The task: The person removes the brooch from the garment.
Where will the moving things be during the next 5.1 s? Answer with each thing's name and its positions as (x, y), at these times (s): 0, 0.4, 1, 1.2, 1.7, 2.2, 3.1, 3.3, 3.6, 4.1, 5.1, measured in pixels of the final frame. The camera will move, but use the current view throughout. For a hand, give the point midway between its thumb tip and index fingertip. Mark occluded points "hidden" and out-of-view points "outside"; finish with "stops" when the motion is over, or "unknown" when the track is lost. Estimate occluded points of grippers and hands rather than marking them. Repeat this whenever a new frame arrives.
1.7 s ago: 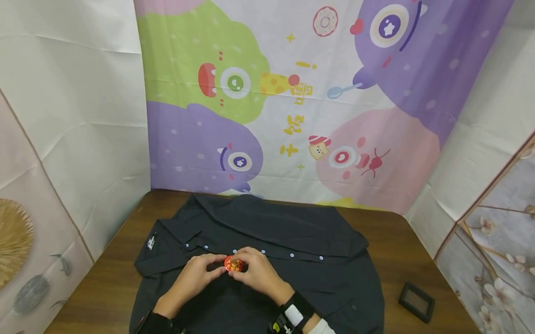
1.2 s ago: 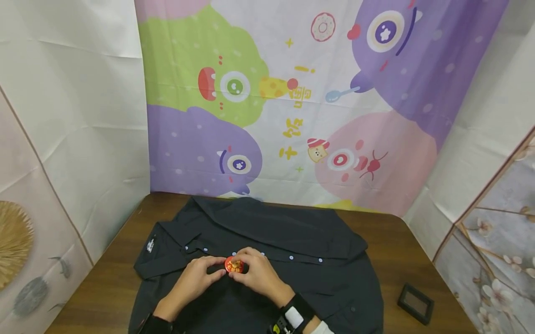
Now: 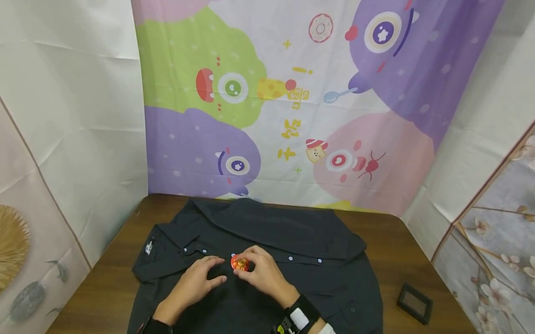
red and gold round brooch: (240, 263) (246, 262) (250, 259) (253, 258) (255, 256) (260, 257) (268, 256) (269, 256) (272, 255) (276, 254) (289, 253)
left hand: (226, 264) (225, 266) (224, 268) (223, 267) (220, 269) (220, 274) (216, 280) stops
right hand: (234, 261) (240, 259) (244, 256) (247, 255) (248, 255) (254, 254) (261, 254) (263, 253) (266, 253) (270, 253) (282, 250)

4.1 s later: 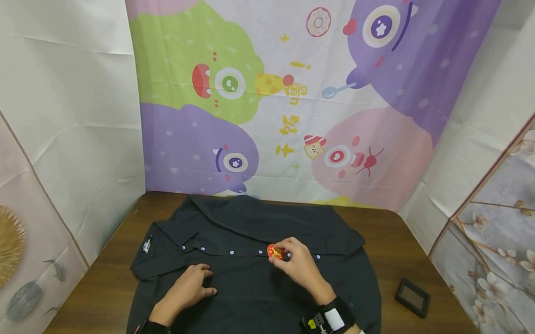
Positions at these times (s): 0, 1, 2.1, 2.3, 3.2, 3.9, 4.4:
red and gold round brooch: (275, 251) (288, 250) (299, 249) (301, 249) (307, 250) (315, 250) (321, 251)
right hand: (268, 250) (281, 246) (291, 246) (293, 247) (300, 247) (307, 247) (313, 248)

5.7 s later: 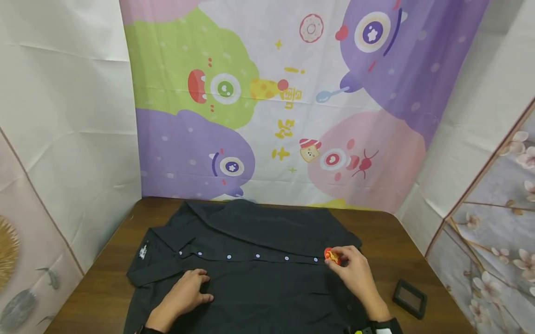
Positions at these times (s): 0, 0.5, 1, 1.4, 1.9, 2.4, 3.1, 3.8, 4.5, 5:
red and gold round brooch: (332, 255) (338, 258) (347, 261) (350, 263) (356, 264) (361, 268) (368, 270) (378, 277) (386, 286) (393, 292)
right hand: (323, 252) (329, 254) (337, 256) (341, 258) (346, 259) (351, 263) (357, 264) (367, 271) (376, 279) (380, 284)

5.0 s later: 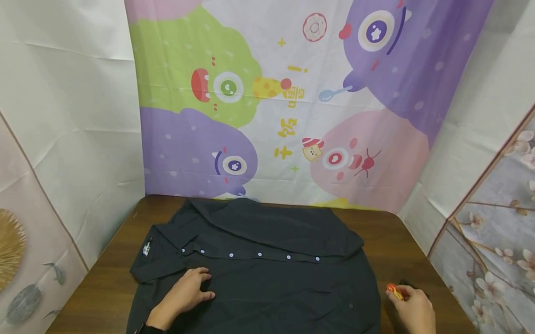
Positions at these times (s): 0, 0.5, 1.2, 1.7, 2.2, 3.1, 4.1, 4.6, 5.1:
red and gold round brooch: (395, 291) (396, 296) (401, 299) (412, 295) (413, 296) (409, 296) stops
right hand: (382, 283) (384, 289) (388, 292) (400, 289) (401, 289) (399, 288) stops

